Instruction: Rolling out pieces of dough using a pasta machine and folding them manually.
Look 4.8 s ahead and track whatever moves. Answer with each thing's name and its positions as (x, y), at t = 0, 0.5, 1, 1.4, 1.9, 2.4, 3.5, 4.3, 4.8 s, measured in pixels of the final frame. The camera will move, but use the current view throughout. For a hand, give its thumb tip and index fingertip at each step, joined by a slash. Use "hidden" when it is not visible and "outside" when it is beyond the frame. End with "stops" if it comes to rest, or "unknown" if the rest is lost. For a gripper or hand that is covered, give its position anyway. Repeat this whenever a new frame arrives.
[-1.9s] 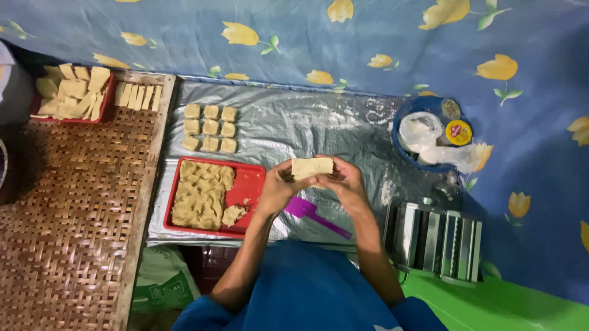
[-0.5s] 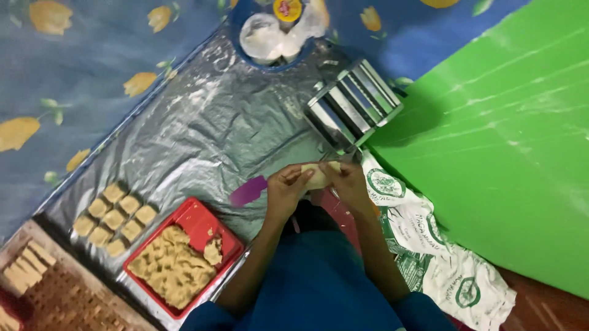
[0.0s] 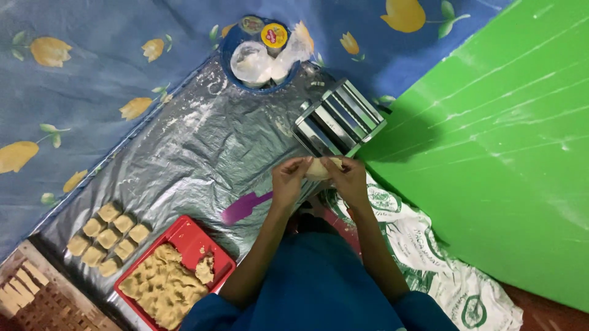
pale flattened dough piece: (319, 167) (339, 121) (334, 120) (337, 124) (344, 130) (347, 126) (335, 122) (335, 122) (325, 131)
metal pasta machine crank with orange grip: (360, 199) (360, 199) (360, 199) (360, 199) (377, 182) (395, 155) (345, 188) (346, 187) (373, 164)
left hand: (308, 160)/(311, 159) (307, 128)/(310, 125) (340, 110)/(340, 98) (343, 111)/(342, 112) (357, 123)/(356, 122) (363, 115)/(362, 112) (327, 93)/(327, 87) (305, 129)/(316, 125) (302, 146)/(302, 146)
right hand: (324, 161)/(321, 162) (340, 114)/(347, 117) (341, 111)/(345, 106) (366, 152)/(370, 146) (370, 192)/(381, 201) (395, 156)/(402, 163) (334, 204)/(343, 205) (339, 202)/(348, 210) (376, 174)/(387, 185)

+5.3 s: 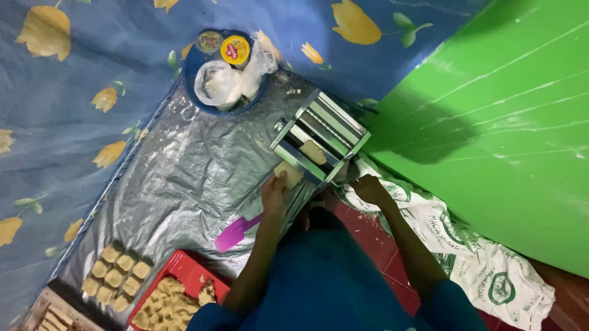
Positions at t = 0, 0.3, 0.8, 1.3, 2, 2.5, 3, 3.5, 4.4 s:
pale flattened dough piece: (289, 173) (289, 176) (291, 185) (288, 183) (272, 205) (246, 214) (234, 215) (231, 216) (220, 235)
metal pasta machine crank with orange grip: (348, 182) (326, 201) (347, 223) (349, 186) (331, 208) stops
left hand: (282, 175)/(287, 174) (283, 177)/(286, 182) (283, 190)/(287, 185) (282, 193)/(281, 186) (261, 202)/(264, 199) (223, 221)/(229, 217) (209, 224)/(215, 220) (203, 229)/(211, 226) (221, 224)/(236, 212)
right hand: (351, 185)/(355, 186) (326, 215)/(327, 201) (346, 234)/(356, 240) (356, 180)/(365, 184) (313, 196)/(294, 214) (286, 179)/(275, 178) (278, 177)/(272, 176) (277, 175)/(269, 174) (230, 225)/(217, 210)

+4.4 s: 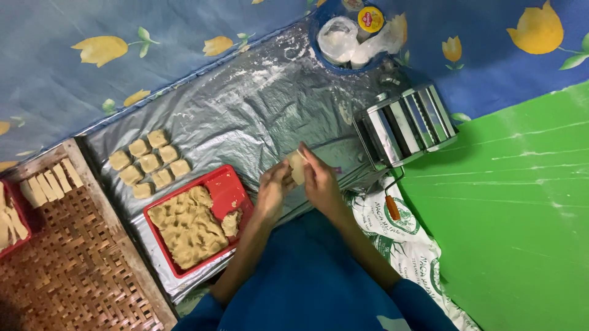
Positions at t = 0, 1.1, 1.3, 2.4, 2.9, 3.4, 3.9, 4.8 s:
pale flattened dough piece: (296, 166) (298, 150) (298, 150) (288, 154) (291, 148) (280, 143) (277, 145) (282, 143)
left hand: (282, 164)/(293, 162) (261, 158)/(266, 157) (266, 162)/(268, 159) (286, 153)/(283, 147) (289, 151)/(282, 145) (264, 147)/(267, 144) (257, 146)/(261, 143) (264, 149)/(259, 137)
right hand: (306, 163)/(302, 144) (337, 136)/(330, 131) (329, 138)/(324, 131) (326, 136)/(314, 130) (305, 133)/(302, 131) (293, 126)/(290, 123) (289, 131)/(281, 129) (290, 134)/(281, 133)

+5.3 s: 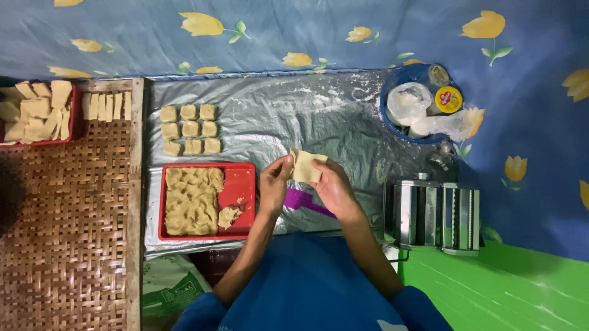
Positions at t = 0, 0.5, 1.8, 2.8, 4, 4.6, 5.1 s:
left hand: (288, 161)/(295, 158) (283, 157)/(287, 164) (296, 163)/(297, 154) (290, 154)/(303, 152) (300, 162)/(298, 152) (292, 160)/(290, 147) (285, 153)/(290, 148)
right hand: (317, 162)/(312, 158) (306, 167)/(309, 159) (315, 170)/(316, 160) (314, 163)/(315, 157) (320, 155)/(312, 149) (313, 154)/(309, 151) (314, 156)/(310, 154)

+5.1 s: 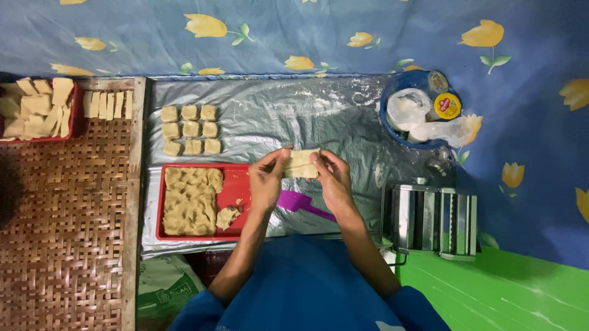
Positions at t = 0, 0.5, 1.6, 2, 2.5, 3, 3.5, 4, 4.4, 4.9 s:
left hand: (285, 153)/(290, 148) (296, 159)/(297, 157) (290, 156)/(296, 156) (293, 156)/(297, 161) (290, 156)/(297, 154) (297, 162)/(297, 157) (301, 164)/(302, 159) (305, 166)/(305, 162) (306, 165)/(307, 164) (297, 162)/(303, 157)

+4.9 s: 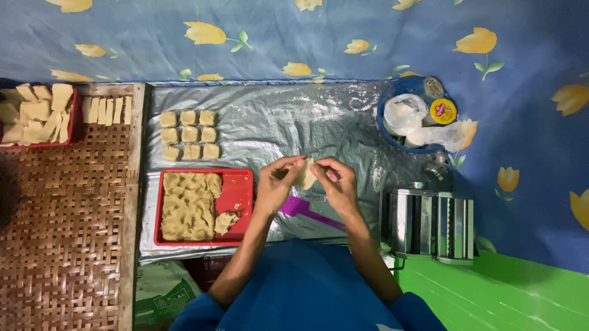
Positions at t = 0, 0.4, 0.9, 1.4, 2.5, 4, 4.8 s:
pale flattened dough piece: (306, 174) (308, 175) (312, 179) (307, 173) (304, 166) (295, 165) (273, 156)
left hand: (297, 167)/(303, 162) (301, 163)/(305, 152) (304, 168)/(308, 164) (295, 160)/(300, 158) (285, 159)/(291, 158) (284, 161)/(286, 156) (262, 154)/(260, 148)
right hand: (313, 170)/(312, 166) (315, 170)/(313, 165) (317, 169)/(315, 167) (314, 169)/(312, 164) (307, 179)/(308, 159) (307, 159)/(306, 153) (291, 165)/(292, 152)

